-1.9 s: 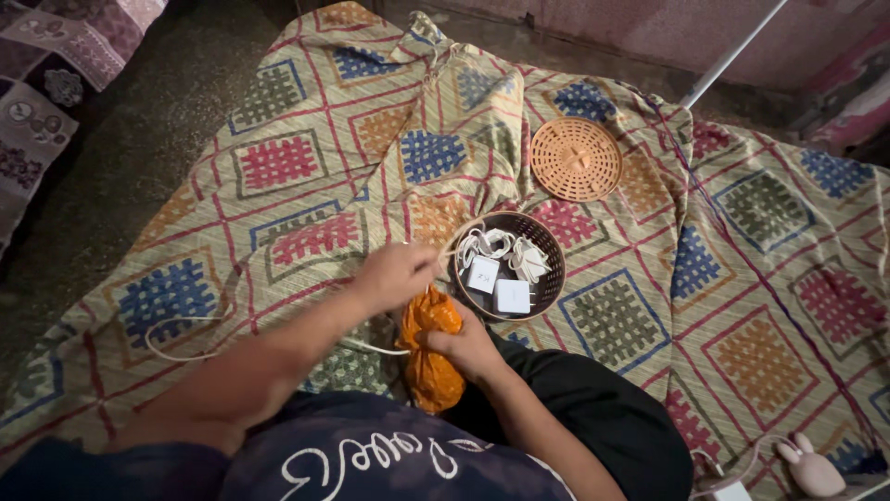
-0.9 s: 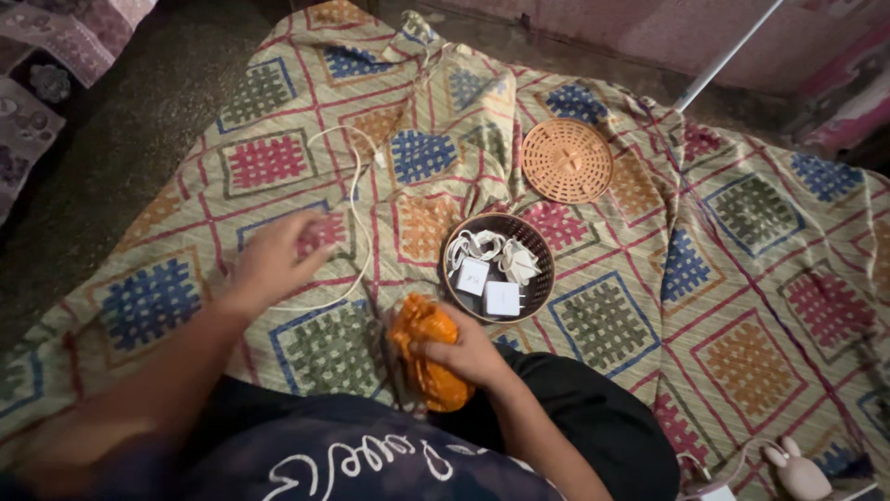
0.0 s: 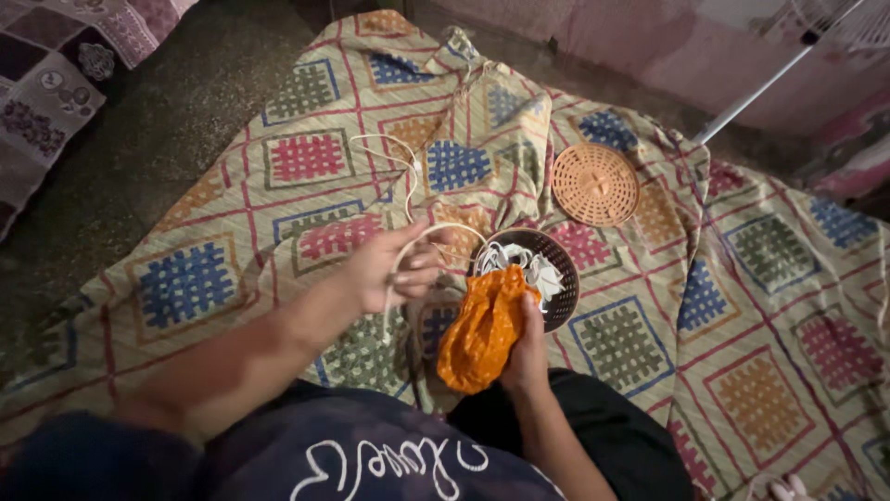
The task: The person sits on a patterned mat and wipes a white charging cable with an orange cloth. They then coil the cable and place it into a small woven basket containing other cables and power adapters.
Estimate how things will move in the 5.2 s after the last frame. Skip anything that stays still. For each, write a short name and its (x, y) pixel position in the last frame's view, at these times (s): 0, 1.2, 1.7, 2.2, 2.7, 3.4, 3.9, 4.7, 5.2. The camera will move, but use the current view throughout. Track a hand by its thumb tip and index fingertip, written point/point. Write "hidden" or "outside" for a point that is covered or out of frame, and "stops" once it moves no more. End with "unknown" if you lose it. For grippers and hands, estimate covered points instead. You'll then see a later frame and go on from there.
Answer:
white charging cable: (414, 223) (436, 239) (436, 237) (437, 239) (439, 244) (463, 270) (591, 381) (593, 339) (556, 343)
orange cloth: (484, 328) (488, 349) (521, 319) (478, 335) (505, 338) (654, 365) stops
left hand: (417, 226)/(437, 247) (473, 298)/(499, 297) (465, 308)/(476, 297) (469, 341)/(480, 331) (454, 369)/(468, 334) (480, 360)/(484, 374) (364, 386)/(365, 411) (462, 361)/(465, 373) (443, 300)/(459, 284)
right hand: (528, 296)/(503, 282) (491, 310)/(505, 295) (515, 302)/(532, 289) (476, 321)/(494, 297) (490, 308)/(509, 290) (520, 342)/(540, 285) (863, 388)/(848, 387) (473, 334)/(469, 324) (441, 341)/(438, 336)

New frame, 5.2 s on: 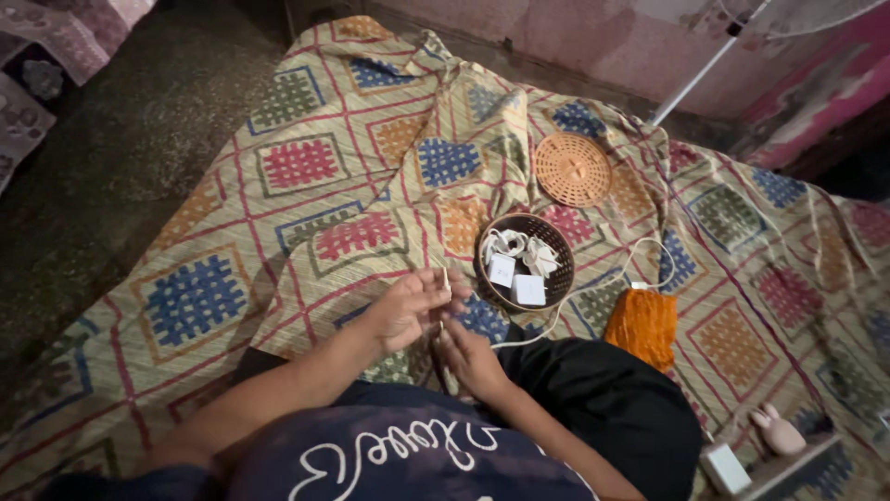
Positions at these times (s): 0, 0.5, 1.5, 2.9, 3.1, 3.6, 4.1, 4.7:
white charging cable: (553, 323) (567, 318) (502, 333) (483, 328) (484, 328) (449, 280) (479, 324) (446, 273)
left hand: (444, 295)/(456, 278) (457, 332)/(469, 332) (455, 279)/(460, 274) (484, 347)/(478, 353) (487, 348)/(491, 353) (460, 283)/(469, 275) (473, 333)/(478, 349) (435, 258)/(445, 276)
right hand: (444, 335)/(439, 331) (481, 325)/(484, 316) (448, 349)/(450, 347) (501, 309)/(505, 313) (502, 302)/(499, 313) (441, 348)/(446, 338) (490, 319)/(495, 314) (459, 328)/(456, 328)

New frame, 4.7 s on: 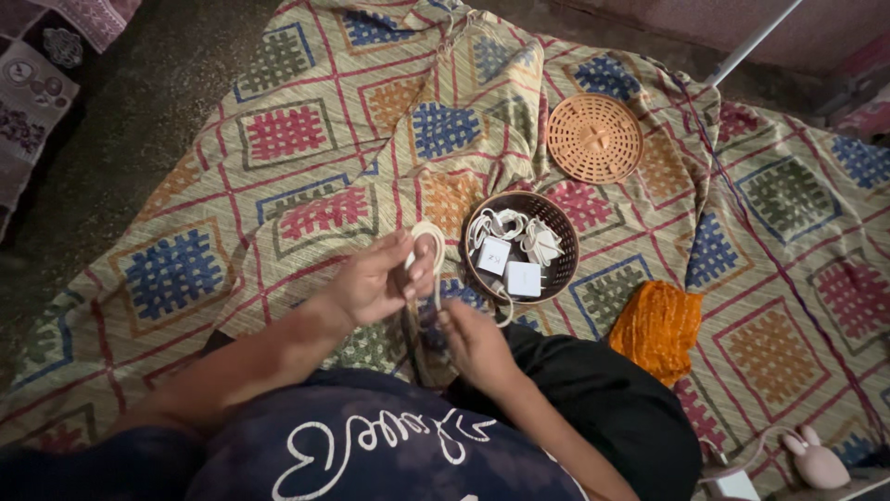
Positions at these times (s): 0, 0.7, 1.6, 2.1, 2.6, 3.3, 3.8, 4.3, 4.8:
white charging cable: (428, 253) (454, 315) (449, 303) (437, 313) (432, 316) (438, 301) (444, 310) (449, 300) (443, 293)
left hand: (411, 237)/(421, 257) (452, 318)/(452, 336) (447, 298)/(440, 322) (441, 282)/(436, 290) (436, 291)/(441, 300) (433, 274)/(449, 282) (441, 289)/(443, 294) (443, 290)/(443, 293) (437, 277)/(440, 277)
right hand: (443, 314)/(442, 313) (450, 341)/(465, 326) (459, 299)/(453, 306) (444, 307)/(451, 306) (449, 312)/(454, 308) (490, 290)/(483, 287) (455, 306)/(438, 300) (449, 322)/(466, 322) (444, 329)/(457, 339)

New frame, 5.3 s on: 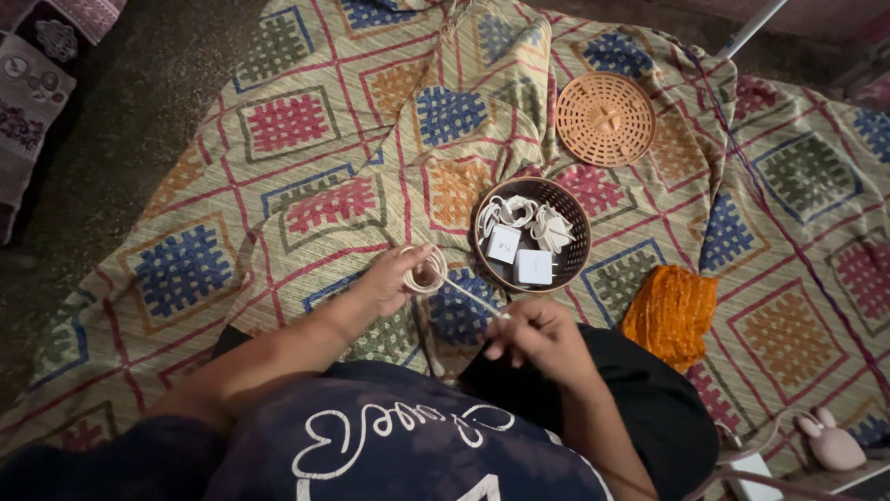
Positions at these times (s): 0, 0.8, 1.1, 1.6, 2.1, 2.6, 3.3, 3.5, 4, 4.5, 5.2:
white charging cable: (426, 270) (409, 266) (403, 267) (432, 300) (429, 296) (435, 305) (444, 310) (435, 300) (427, 290) (419, 286) (443, 295)
left hand: (427, 247)/(434, 258) (414, 273)/(423, 246) (404, 278)/(411, 248) (440, 296)/(455, 284) (435, 279)/(451, 279) (444, 283)/(458, 293) (451, 295)/(463, 300) (446, 292)/(452, 286) (444, 282)/(443, 278) (431, 270)/(437, 272) (446, 277)/(455, 273)
right hand: (507, 322)/(502, 337) (506, 298)/(499, 280) (530, 294)/(516, 277) (510, 285)/(513, 275) (468, 297)/(461, 292) (451, 306)/(437, 294) (447, 321)/(450, 296) (453, 314)/(472, 310) (433, 333)/(444, 343) (470, 311)/(475, 316) (460, 298)/(453, 290)

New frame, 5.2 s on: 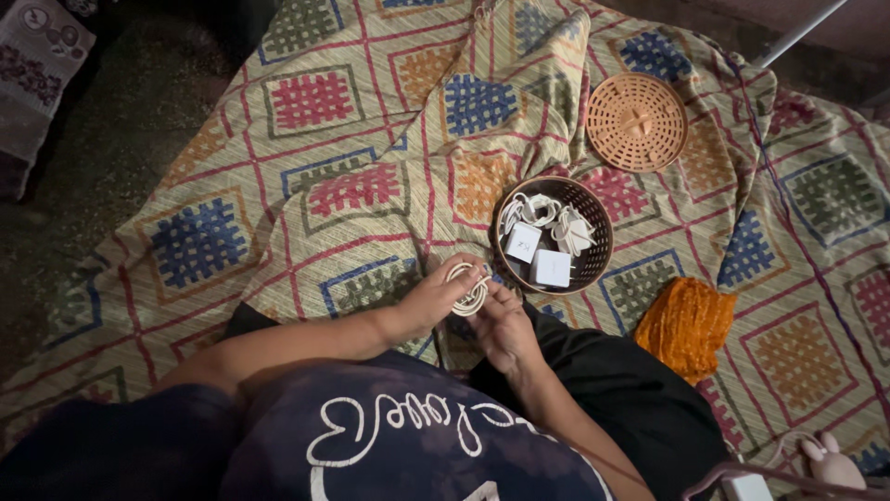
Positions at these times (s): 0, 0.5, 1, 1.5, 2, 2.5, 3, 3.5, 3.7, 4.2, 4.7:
white charging cable: (467, 288) (464, 289) (465, 288) (462, 291) (461, 288) (460, 290) (457, 288) (466, 294) (470, 308) (493, 295) (499, 295)
left hand: (473, 270)/(482, 267) (474, 282)/(476, 274) (475, 278)/(482, 273) (471, 273)/(488, 282) (469, 272)/(483, 278) (466, 270)/(474, 272) (466, 266)/(474, 273) (474, 269)/(483, 272) (483, 277)/(490, 294) (486, 295)/(489, 294) (486, 272)/(502, 289)
right hand: (484, 293)/(478, 284) (484, 293)/(473, 276) (474, 298)/(470, 277) (475, 304)/(472, 272) (480, 285)/(469, 270) (478, 287)/(468, 283) (443, 313)/(460, 296) (466, 317)/(469, 299) (472, 322)/(478, 308) (495, 310)/(505, 305) (498, 311)/(506, 299)

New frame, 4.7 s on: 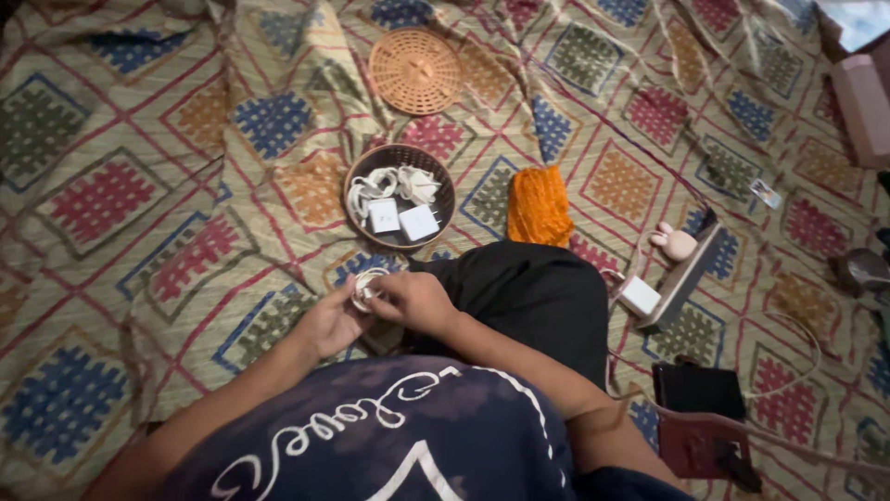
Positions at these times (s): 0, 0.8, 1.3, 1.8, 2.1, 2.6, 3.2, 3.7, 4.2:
white charging cable: (369, 289) (356, 315) (354, 323) (361, 311) (363, 311) (362, 301) (362, 296) (399, 232) (379, 228)
left hand: (349, 277)/(372, 282) (358, 284)/(369, 281) (362, 284)/(374, 290) (362, 273)/(373, 292) (363, 282)/(373, 284) (371, 291)/(371, 282) (367, 285)/(364, 276) (358, 281)/(360, 283) (389, 306)/(359, 327)
right hand: (372, 304)/(373, 290) (360, 320)/(365, 303) (369, 322)/(361, 304) (372, 308)/(373, 301) (372, 307)/(375, 301) (384, 270)/(378, 280) (383, 267)/(375, 288) (411, 204)/(423, 218) (385, 213)/(405, 206)

